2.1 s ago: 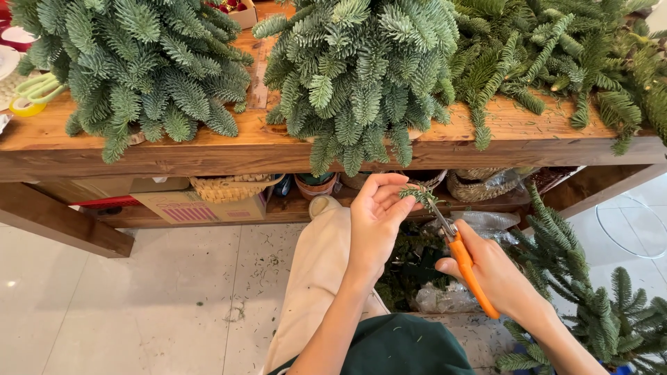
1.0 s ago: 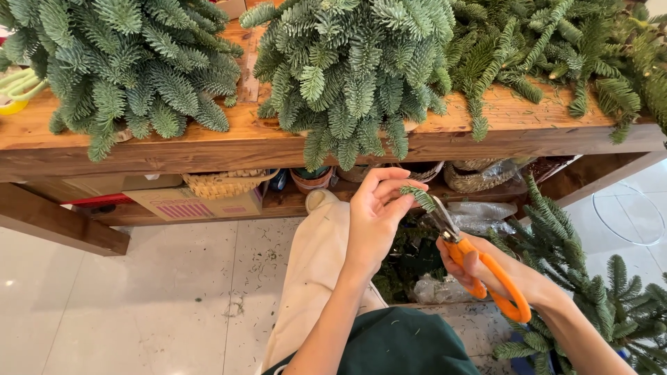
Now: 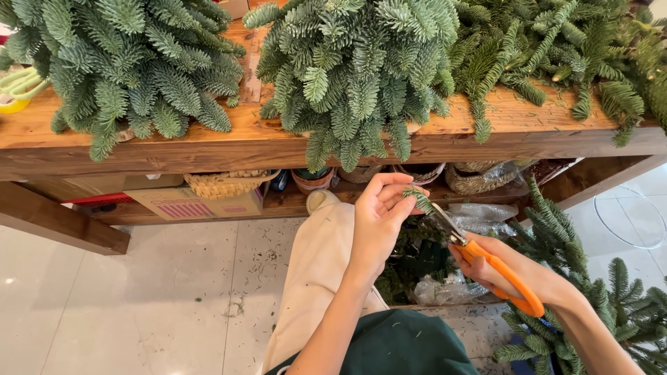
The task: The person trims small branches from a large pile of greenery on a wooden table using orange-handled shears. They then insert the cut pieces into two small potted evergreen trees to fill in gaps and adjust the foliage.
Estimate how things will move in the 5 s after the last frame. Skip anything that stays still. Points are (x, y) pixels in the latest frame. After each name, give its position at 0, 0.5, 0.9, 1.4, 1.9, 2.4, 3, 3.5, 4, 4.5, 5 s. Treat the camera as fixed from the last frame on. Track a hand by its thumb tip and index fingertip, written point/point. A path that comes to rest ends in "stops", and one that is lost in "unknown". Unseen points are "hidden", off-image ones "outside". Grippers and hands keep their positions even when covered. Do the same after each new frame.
orange-handled shears: (472, 250) (472, 249) (487, 226) (484, 209) (472, 182) (490, 137) (496, 153) (491, 156) (491, 158) (481, 158) (483, 159)
small fir sprig: (418, 199) (414, 198) (407, 192) (425, 206) (417, 204) (357, 39) hidden hidden hidden hidden hidden
left hand: (414, 198)/(413, 183) (410, 196)/(408, 182) (403, 191)/(398, 175) (439, 217)/(442, 191) (416, 212)/(440, 196) (383, 37)/(380, 35) outside (355, 1)/outside (350, 0)/outside stops
right hand: (482, 234)/(464, 243) (463, 263)/(473, 273) (456, 232)/(464, 238) (444, 213)/(460, 207) (433, 192)/(448, 184) (447, 140)/(461, 137) (460, 153)/(471, 156) (458, 158)/(466, 158) (458, 161)/(466, 160) (450, 161)/(458, 161) (452, 164)/(457, 163)

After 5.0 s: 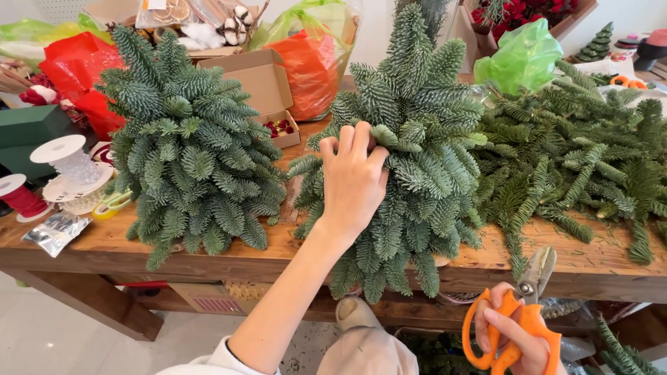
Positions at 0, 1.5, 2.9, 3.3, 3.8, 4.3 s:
orange-handled shears: (520, 308) (524, 358) (529, 359) (523, 356) (520, 355) (517, 365)
left hand: (376, 162)/(379, 159) (376, 185)/(376, 182) (373, 141)/(402, 138) (371, 179)/(383, 166) (373, 160)/(378, 156) (370, 164)/(395, 122)
right hand: (485, 308)/(492, 308) (489, 349)/(498, 357) (497, 349)/(502, 354) (492, 347)/(497, 352) (489, 346)/(495, 351) (486, 355)/(494, 363)

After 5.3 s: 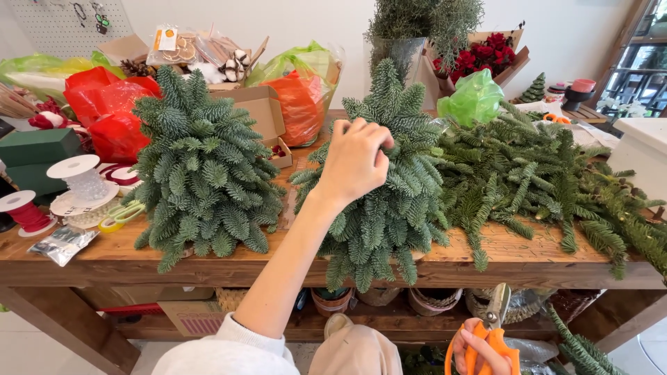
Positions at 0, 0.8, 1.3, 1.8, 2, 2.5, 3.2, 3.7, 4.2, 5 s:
orange-handled shears: (488, 335) (514, 336) (478, 339) (444, 284) (441, 277) (453, 273) (453, 248) (448, 247) (468, 227) (441, 200)
small fir tree with pointed top: (381, 183) (381, 183) (381, 183) (381, 183) (381, 183) (381, 183) (381, 183) (381, 183) (381, 189) (366, 187)
left hand: (379, 153)/(388, 153) (297, 152)/(316, 152) (289, 215)/(293, 208) (293, 216)/(294, 210) (296, 208)/(292, 208) (294, 203)/(296, 200) (292, 207)/(295, 210) (286, 187)/(287, 191) (301, 213)/(304, 214) (329, 268)/(316, 264)
right hand: (463, 329)/(470, 336) (465, 321)/(472, 324) (449, 337)/(457, 337) (421, 275)/(430, 270) (422, 269)/(435, 260) (430, 266)/(449, 260) (434, 246)/(446, 237) (432, 243)/(439, 241) (450, 232)/(454, 221) (418, 174)/(417, 167)

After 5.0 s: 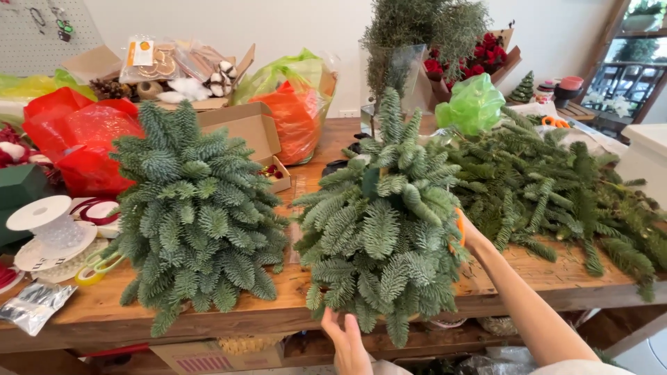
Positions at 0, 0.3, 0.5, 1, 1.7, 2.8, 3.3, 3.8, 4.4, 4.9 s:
orange-handled shears: (460, 226) (486, 223) (559, 254) (575, 247) stops
pile of cut fir branches: (540, 187) (540, 187) (540, 187) (540, 187) (540, 187) (538, 186) (536, 184) (538, 177) (536, 179) (524, 180)
left hand: (346, 317)/(328, 308) (348, 335)/(345, 329) (416, 365)/(421, 360) (536, 238)/(528, 230) (529, 225)/(501, 187) (495, 210)/(499, 212) (496, 208)/(490, 192) (520, 170)/(512, 160) (521, 177)/(515, 191) (499, 208)/(494, 203)
right hand: (434, 200)/(429, 189) (467, 222)/(471, 221) (540, 244)/(538, 247) (563, 229)/(567, 233) stops

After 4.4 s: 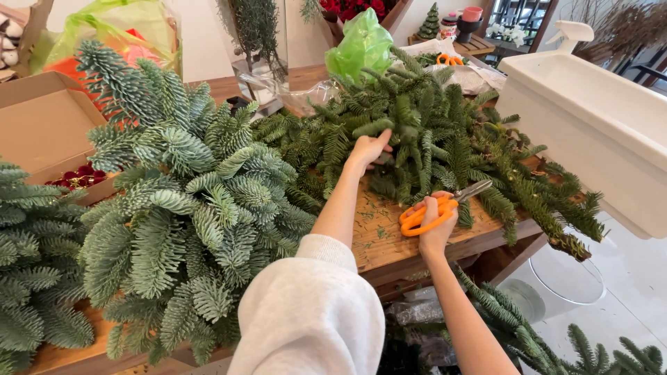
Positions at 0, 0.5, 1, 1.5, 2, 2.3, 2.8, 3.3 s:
orange-handled shears: (443, 207) (442, 205) (442, 206) (443, 207) (443, 207) (445, 210) (450, 279) (432, 321)
forked fir branch: hidden hidden hidden hidden (380, 92) (369, 108) (406, 217) (386, 305)
left hand: (390, 134)/(389, 150) (382, 168)/(378, 162) (377, 138)/(380, 136) (381, 168)/(372, 168) (371, 82)/(369, 92) (388, 135)/(380, 145) (401, 266)/(384, 266) outside/(325, 347)
right hand: (427, 195)/(433, 194) (427, 195)/(433, 193) (427, 195)/(432, 194) (428, 196)/(435, 194) (427, 196)/(434, 194) (432, 195)/(436, 196) (428, 251)/(431, 252) (400, 314)/(413, 336)

